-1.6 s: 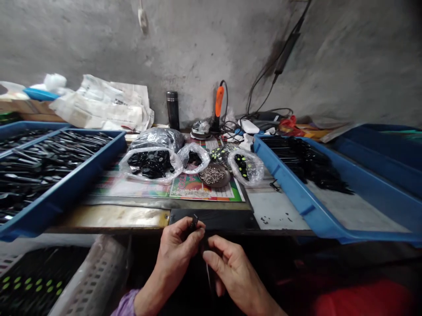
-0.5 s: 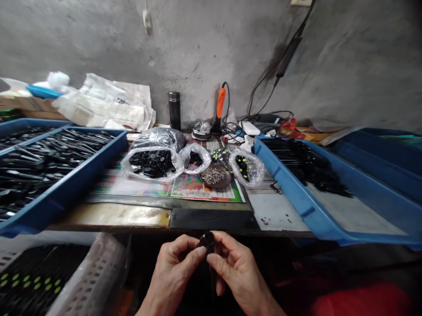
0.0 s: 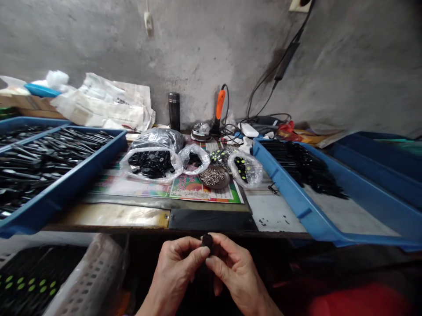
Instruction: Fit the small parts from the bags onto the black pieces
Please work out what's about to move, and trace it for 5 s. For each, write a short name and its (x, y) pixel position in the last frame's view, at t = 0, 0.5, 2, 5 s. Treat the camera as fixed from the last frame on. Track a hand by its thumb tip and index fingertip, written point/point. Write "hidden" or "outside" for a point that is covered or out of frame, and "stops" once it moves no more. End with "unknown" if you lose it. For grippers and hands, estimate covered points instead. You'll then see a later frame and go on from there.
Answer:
long black plastic piece: (207, 243) (208, 243) (208, 256) (165, 235)
left hand: (214, 248)/(212, 260) (216, 247)/(214, 257) (215, 258)/(212, 270) (168, 233)/(169, 247)
right hand: (205, 256)/(198, 243) (206, 259)/(200, 241) (207, 249)/(210, 258) (182, 199)/(185, 201)

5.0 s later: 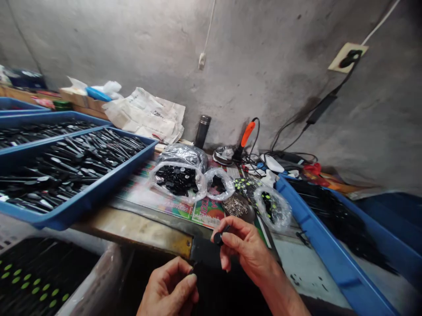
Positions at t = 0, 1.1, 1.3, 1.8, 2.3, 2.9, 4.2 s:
long black plastic piece: (194, 271) (237, 313) outside outside outside outside (217, 267)
black round-headed part with stem: (218, 238) (247, 292) (249, 299) (244, 308) (242, 311) outside (221, 260)
left hand: (203, 272)/(194, 286) (244, 313)/outside outside outside outside outside (225, 270)/(213, 281)
right hand: (221, 233)/(218, 233) (251, 289)/(242, 285) (253, 294)/(244, 293) (247, 302)/(241, 303) (248, 306)/(241, 310) (239, 304)/(235, 314) (240, 222)/(239, 220)

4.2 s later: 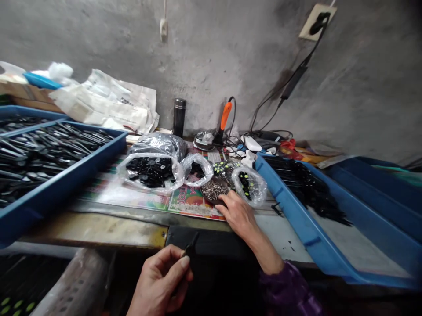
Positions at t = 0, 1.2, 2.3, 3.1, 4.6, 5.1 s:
long black plastic piece: (189, 252) (198, 268) (194, 266) (196, 270) (205, 280) (201, 277)
black round-headed part with stem: (193, 245) (202, 260) (199, 258) (201, 261) (207, 275) (207, 267)
left hand: (194, 254)/(186, 266) (209, 276)/(198, 286) (202, 276)/(199, 283) (209, 280)/(197, 292) (211, 287)/(204, 306) (212, 285)/(202, 301)
right hand: (219, 204)/(217, 203) (208, 270)/(207, 281) (206, 268)/(202, 281) (196, 267)/(202, 279) (209, 255)/(205, 276) (200, 272)/(199, 275)

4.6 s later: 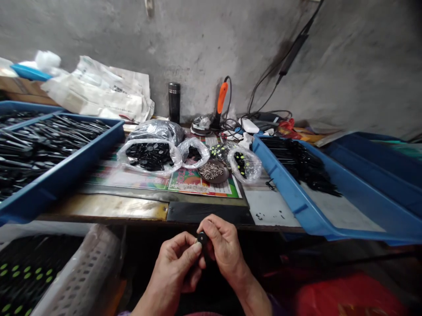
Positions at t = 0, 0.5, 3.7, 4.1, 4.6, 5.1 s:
black round-headed part with stem: (203, 235) (203, 230) hidden (208, 226) (205, 228) (204, 229)
small black cap with green dot: hidden hidden (231, 201) (207, 235) (203, 237) (202, 238)
right hand: (204, 220)/(201, 237) (197, 234)/(196, 237) (233, 200)/(231, 201) (209, 236)/(210, 239) (203, 238)/(208, 240) (199, 240)/(210, 235)

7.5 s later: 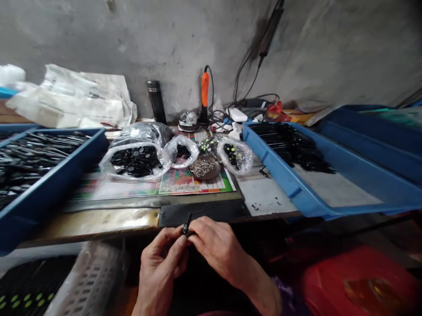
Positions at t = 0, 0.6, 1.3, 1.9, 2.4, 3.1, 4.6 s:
left hand: (189, 237)/(187, 237) (186, 238)/(186, 237) (183, 241)/(185, 237) (182, 241)/(185, 236) (180, 240)/(183, 236) (180, 239)/(182, 237) (180, 245)/(183, 240)
right hand: (193, 234)/(189, 237) (190, 236)/(188, 233) (185, 238)/(188, 229) (185, 241)/(187, 236) stops

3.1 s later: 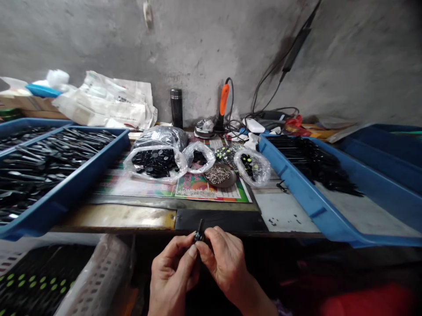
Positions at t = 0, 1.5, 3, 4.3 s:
long black plastic piece: (198, 237) (201, 240) (202, 245) (200, 245)
black round-headed part with stem: (200, 230) (202, 233) (204, 238) (202, 237)
small black cap with green dot: (198, 239) (200, 241) (202, 248) (199, 246)
left hand: (200, 245)/(200, 242) (201, 250)/(201, 246) (206, 254)/(204, 248) (204, 257)/(202, 255)
right hand: (201, 244)/(202, 241) (204, 245)/(205, 240) (208, 235)/(209, 213) (201, 245)/(204, 253)

